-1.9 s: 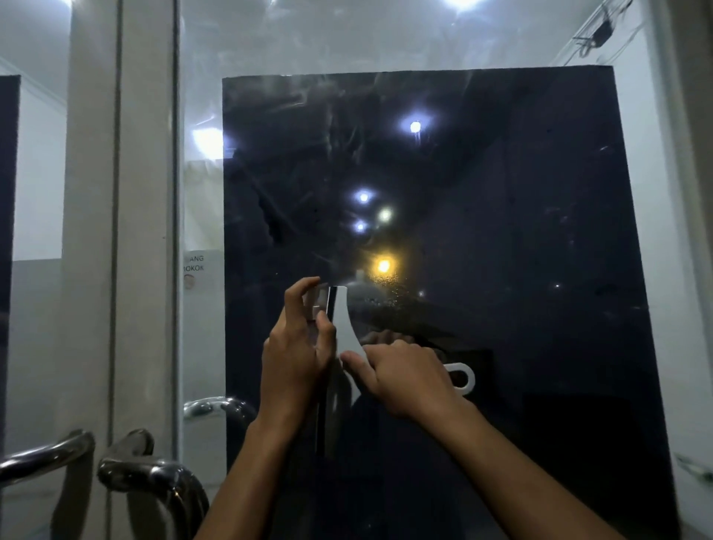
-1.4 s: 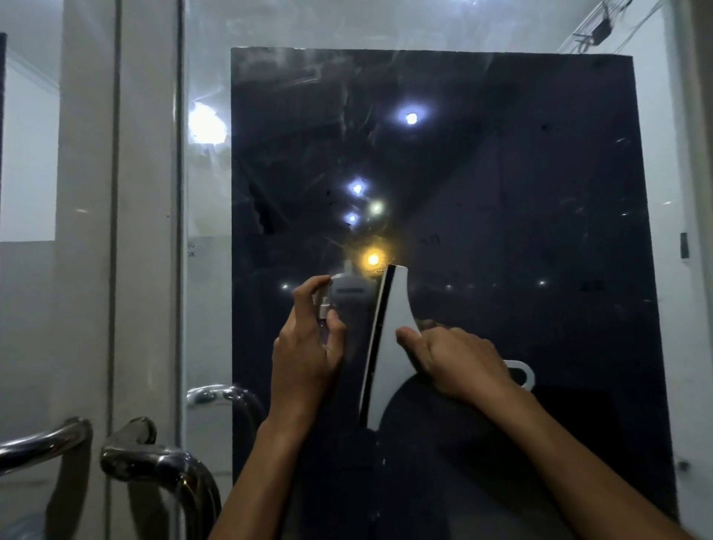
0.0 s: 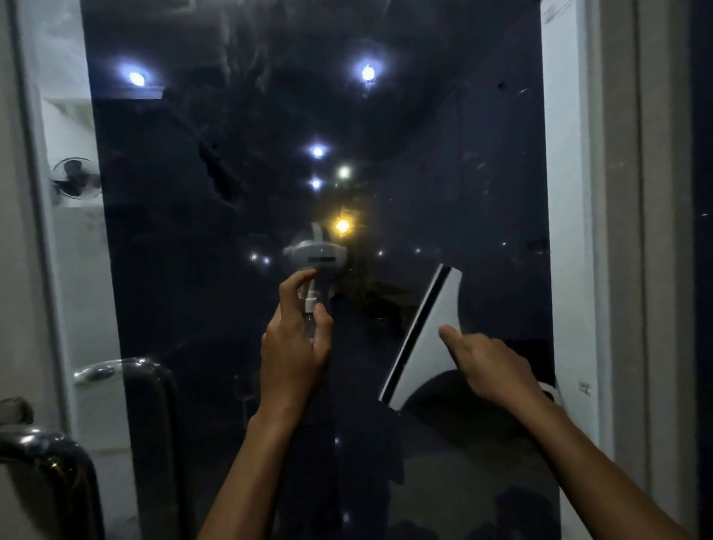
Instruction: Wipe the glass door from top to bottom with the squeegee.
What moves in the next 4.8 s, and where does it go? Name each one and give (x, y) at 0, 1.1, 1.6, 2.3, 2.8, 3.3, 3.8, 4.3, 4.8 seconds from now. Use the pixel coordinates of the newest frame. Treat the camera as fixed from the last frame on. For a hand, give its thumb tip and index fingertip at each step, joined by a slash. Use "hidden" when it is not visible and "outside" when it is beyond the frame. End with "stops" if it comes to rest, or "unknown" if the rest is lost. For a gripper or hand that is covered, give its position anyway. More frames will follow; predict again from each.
white squeegee: (432, 345) (400, 308) (401, 368) (401, 497) (403, 539) outside (336, 483) (288, 384) (298, 435)
small clear spray bottle: (310, 316) (285, 329) (293, 382) (285, 486) outside outside (217, 454) (170, 469) (168, 495)
left hand: (318, 304)/(312, 272) (297, 317)/(291, 284) (305, 369)/(297, 337) (300, 470)/(291, 430) (310, 532)/(300, 490) (301, 521)/(293, 485) (228, 434)/(220, 405) (186, 449)/(177, 411) (186, 475)/(182, 435)
right hand: (442, 325)/(458, 365) (412, 312)/(394, 327) (417, 374)/(399, 399) (414, 507)/(400, 537) outside outside (342, 498)/(339, 533) (296, 390)/(282, 419) (306, 442)/(292, 466)

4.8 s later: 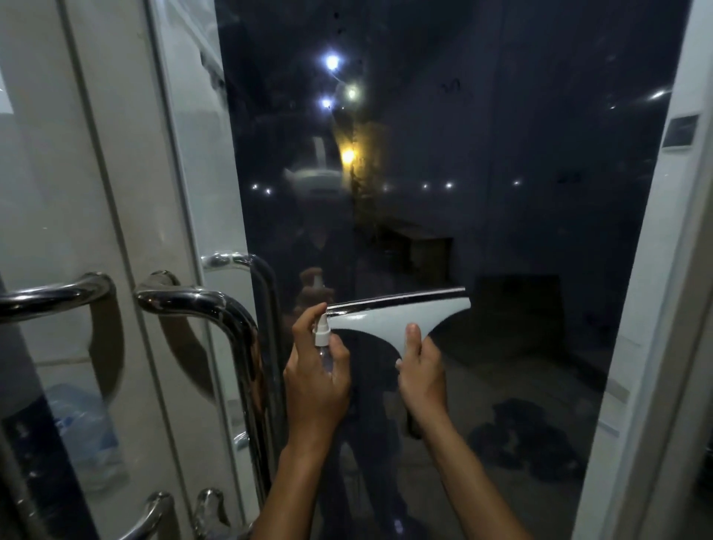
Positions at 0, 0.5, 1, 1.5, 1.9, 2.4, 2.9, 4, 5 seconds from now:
white squeegee: (401, 320) (375, 294) (382, 323) (447, 327) (489, 332) (528, 317) (573, 330) (559, 409) (584, 277)
small clear spray bottle: (323, 351) (344, 349) (352, 349) (369, 359) (399, 361) (467, 351) (518, 335) (550, 370) (520, 189)
left hand: (335, 337)/(326, 306) (356, 333)/(344, 304) (363, 333)/(346, 306) (380, 343)/(367, 316) (410, 348)/(399, 321) (477, 338)/(468, 311) (530, 323)/(517, 295) (558, 357)/(546, 329) (531, 174)/(529, 139)
right hand: (411, 325)/(395, 344) (377, 293)/(385, 301) (386, 323)/(401, 323) (449, 327)/(463, 337) (499, 329)/(501, 336) (539, 316)/(538, 312) (587, 328)/(594, 358) (578, 410)/(550, 427) (615, 273)/(582, 304)

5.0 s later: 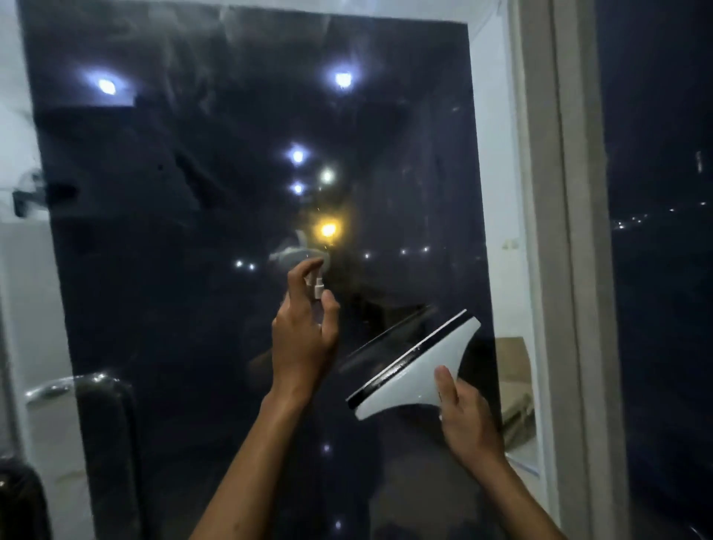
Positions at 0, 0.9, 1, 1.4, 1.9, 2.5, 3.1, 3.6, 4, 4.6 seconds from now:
white squeegee: (421, 374) (401, 238) (380, 240) (408, 230) (432, 225) (420, 261) (425, 310) (429, 350) (437, 388) (456, 468)
small clear spray bottle: (317, 304) (326, 182) (325, 184) (331, 196) (340, 215) (354, 226) (353, 309) (360, 355) (370, 398) (383, 454)
left hand: (326, 289)/(319, 259) (334, 178)/(332, 148) (334, 182)/(333, 147) (341, 194)/(340, 160) (350, 212)/(349, 180) (364, 219)/(363, 190) (366, 302)/(359, 273) (371, 345)/(361, 318) (382, 386)/(373, 359) (392, 438)/(381, 408)
right hand: (441, 371)/(428, 402) (412, 216)/(431, 253) (386, 220)/(408, 252) (405, 210)/(432, 233) (435, 203)/(459, 235) (435, 241)/(422, 276) (441, 304)/(425, 334) (447, 343)/(430, 375) (454, 381)/(440, 412) (472, 461)/(456, 484)

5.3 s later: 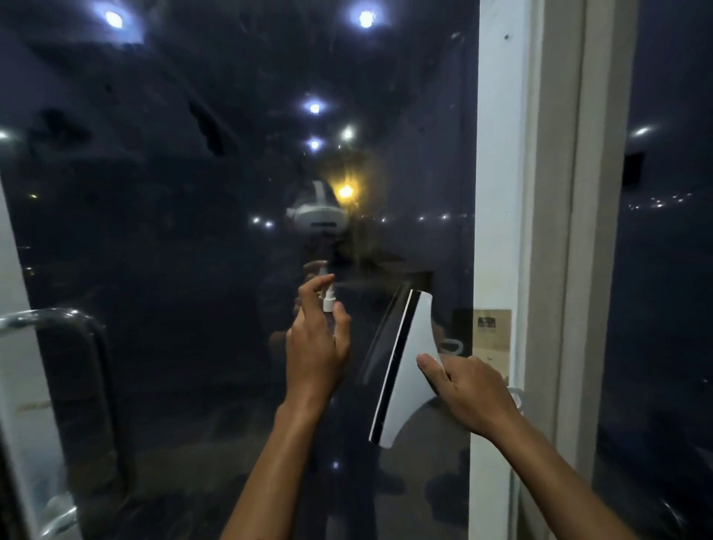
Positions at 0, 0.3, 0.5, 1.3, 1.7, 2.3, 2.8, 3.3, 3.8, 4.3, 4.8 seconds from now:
white squeegee: (412, 371) (392, 361) (361, 342) (440, 338) (433, 400) (417, 459) (419, 490) (428, 395) (415, 249) (386, 179) (343, 72)
small clear spray bottle: (329, 316) (325, 311) (323, 322) (338, 341) (344, 356) (332, 425) (334, 462) (354, 355) (335, 188) (301, 63) outside
left hand: (336, 301)/(331, 279) (335, 298)/(328, 270) (335, 308)/(328, 281) (349, 328)/(342, 301) (355, 344)/(347, 316) (342, 410)/(331, 381) (345, 448)/(336, 414) (366, 338)/(357, 307) (347, 176)/(343, 141) (312, 60)/(306, 12) outside
right hand: (423, 356)/(450, 391) (399, 341)/(424, 373) (360, 332)/(387, 346) (447, 327)/(467, 355) (448, 387)/(430, 410) (434, 453)/(409, 485) (437, 484)/(419, 508) (443, 381)/(456, 426) (429, 226)/(455, 261) (394, 139)/(422, 185) (339, 21)/(387, 71)

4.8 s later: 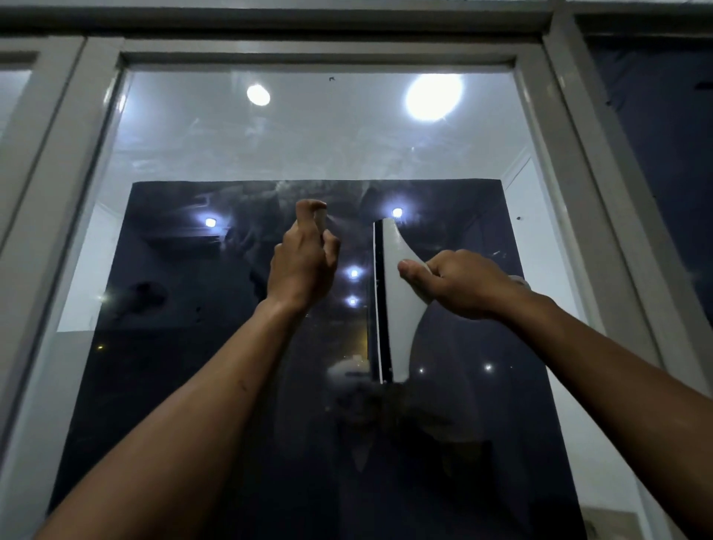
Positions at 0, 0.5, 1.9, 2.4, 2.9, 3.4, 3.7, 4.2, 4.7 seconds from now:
white squeegee: (402, 296) (334, 281) (451, 305) (460, 344) (475, 427) outside outside outside outside
small clear spray bottle: (319, 232) (293, 223) (330, 261) (338, 290) (334, 369) (357, 434) (362, 489) outside outside
left hand: (325, 228)/(319, 206) (298, 222)/(295, 190) (337, 260)/(335, 228) (349, 284)/(345, 251) (347, 357)/(342, 322) (370, 417)/(363, 379) (375, 469)/(369, 430) outside outside
right hand: (399, 261)/(443, 294) (324, 247)/(362, 273) (468, 278)/(485, 311) (482, 332)/(473, 377) (504, 421)/(486, 469) (543, 528)/outside outside outside outside

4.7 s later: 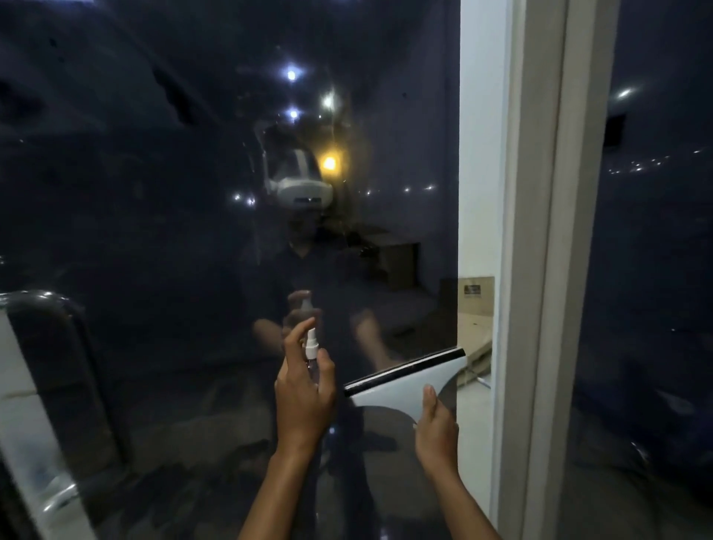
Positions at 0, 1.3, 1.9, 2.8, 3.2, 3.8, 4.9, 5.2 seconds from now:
white squeegee: (412, 390) (326, 145) (157, 8) outside outside outside (388, 190) (392, 191)
small clear spray bottle: (312, 363) (192, 103) outside outside outside outside (211, 124) (234, 194)
left hand: (321, 350)/(315, 322) (195, 84)/(182, 42) outside outside outside outside (221, 106)/(207, 64) (245, 183)/(232, 144)
right hand: (428, 389)/(413, 403) (341, 116)/(354, 155) outside/(205, 3) outside outside outside (419, 172)/(410, 204) (417, 187)/(409, 212)

